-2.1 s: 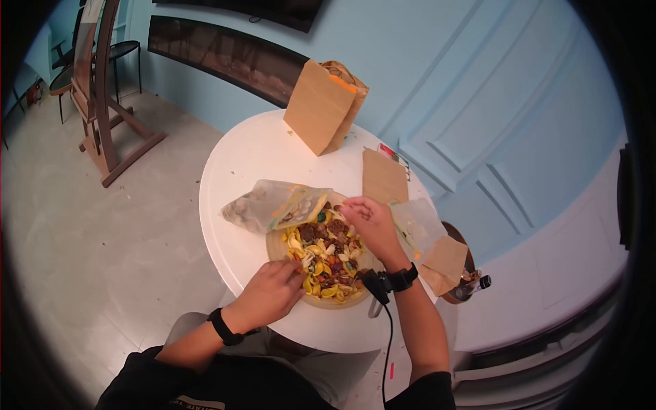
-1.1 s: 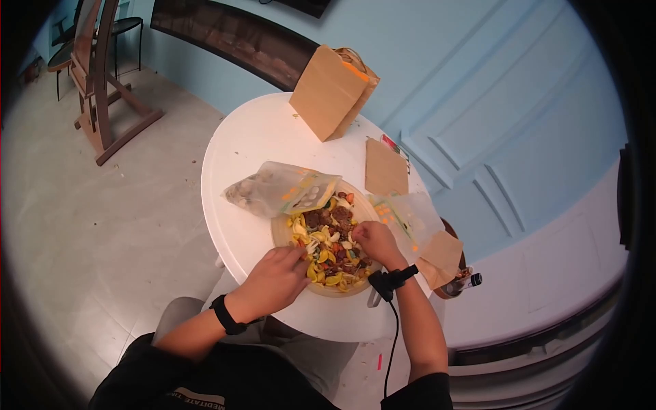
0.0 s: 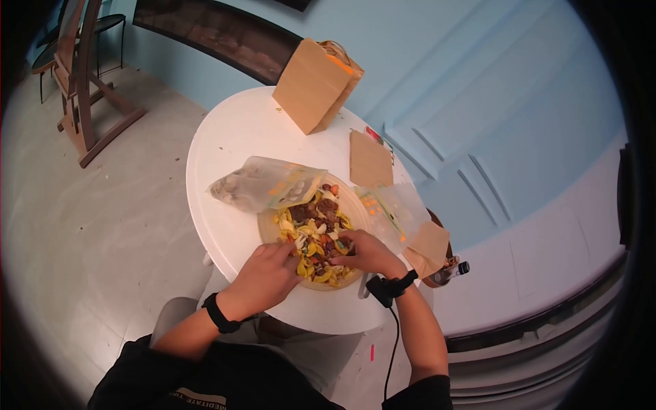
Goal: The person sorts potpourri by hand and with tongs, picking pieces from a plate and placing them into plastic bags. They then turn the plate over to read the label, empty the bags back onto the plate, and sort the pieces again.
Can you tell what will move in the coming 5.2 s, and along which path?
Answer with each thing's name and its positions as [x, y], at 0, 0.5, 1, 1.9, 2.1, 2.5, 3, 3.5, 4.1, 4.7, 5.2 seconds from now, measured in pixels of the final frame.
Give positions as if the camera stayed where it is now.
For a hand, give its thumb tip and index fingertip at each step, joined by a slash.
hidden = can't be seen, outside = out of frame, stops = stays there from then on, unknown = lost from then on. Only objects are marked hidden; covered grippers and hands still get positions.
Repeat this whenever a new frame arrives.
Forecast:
right hand: [335, 261]/[341, 238] [349, 213]/[350, 203] [349, 242]/[353, 233] [325, 233]/[329, 230] [326, 224]/[326, 230] [340, 244]/[342, 243] [340, 242]/[342, 238] [346, 265]/[350, 254] [352, 240]/[351, 230] [339, 242]/[343, 239] [339, 211]/[335, 212]

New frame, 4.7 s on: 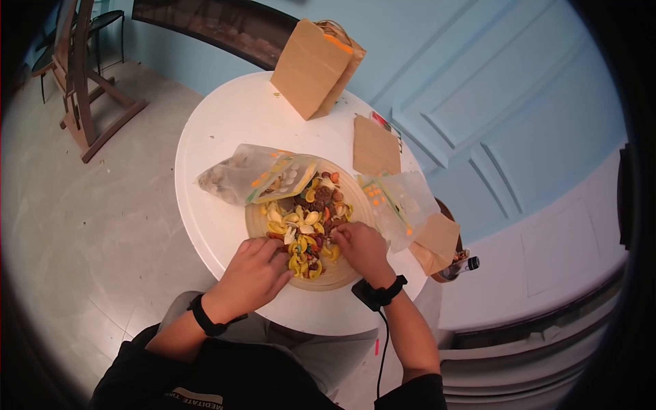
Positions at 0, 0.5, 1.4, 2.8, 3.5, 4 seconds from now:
left hand: [289, 275]/[287, 259] [288, 276]/[287, 261] [288, 275]/[289, 259] [326, 230]/[336, 218] [330, 231]/[333, 212] [325, 224]/[323, 216]
right hand: [336, 236]/[341, 232] [333, 202]/[330, 203] [342, 214]/[342, 211] [363, 178]/[368, 178] [370, 181]/[372, 172] [365, 182]/[368, 170]

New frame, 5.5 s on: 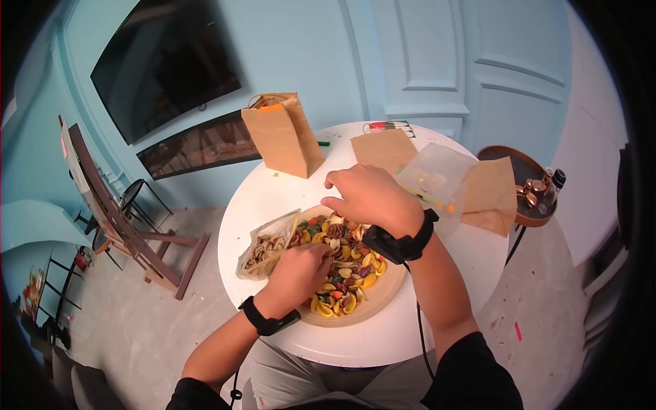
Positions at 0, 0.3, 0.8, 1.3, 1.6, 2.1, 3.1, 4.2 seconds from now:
clear zip bag with brown potpourri pieces: [265, 247] [265, 247] [267, 247] [268, 247] [267, 247] [268, 248] [251, 239] [243, 251]
left hand: [327, 260]/[326, 253] [273, 236]/[272, 231] [281, 286]/[274, 286] [287, 284]/[283, 277] [286, 285]/[284, 280] [296, 282]/[293, 280] [246, 266]/[234, 252] [246, 274]/[225, 253]
right hand: [328, 201]/[335, 187] [329, 200]/[336, 188] [330, 200]/[339, 190] [332, 200]/[345, 193] [332, 198]/[339, 184] [334, 198]/[347, 192] [316, 223]/[320, 220] [308, 229]/[310, 228]

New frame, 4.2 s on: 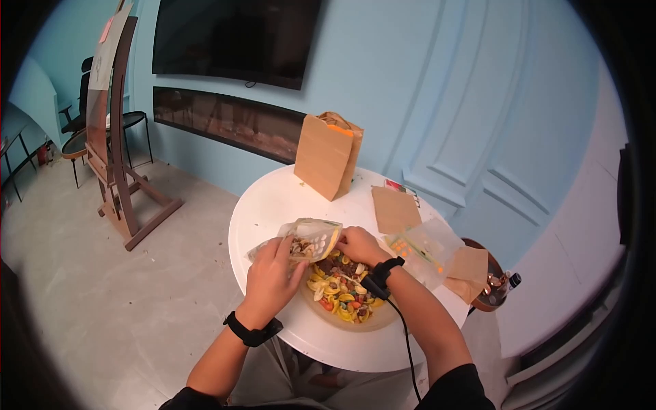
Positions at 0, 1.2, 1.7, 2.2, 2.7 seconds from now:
clear zip bag with brown potpourri pieces: [302, 241] [315, 230] [298, 231] stops
left hand: [304, 263]/[291, 237] [327, 248]/[311, 222] [319, 244]/[302, 221] [316, 257]/[302, 230] [317, 259]/[306, 232]
right hand: [338, 244]/[338, 244] [363, 270]/[364, 268] [331, 292]/[328, 278] [355, 285]/[362, 281] [369, 279]/[373, 283]

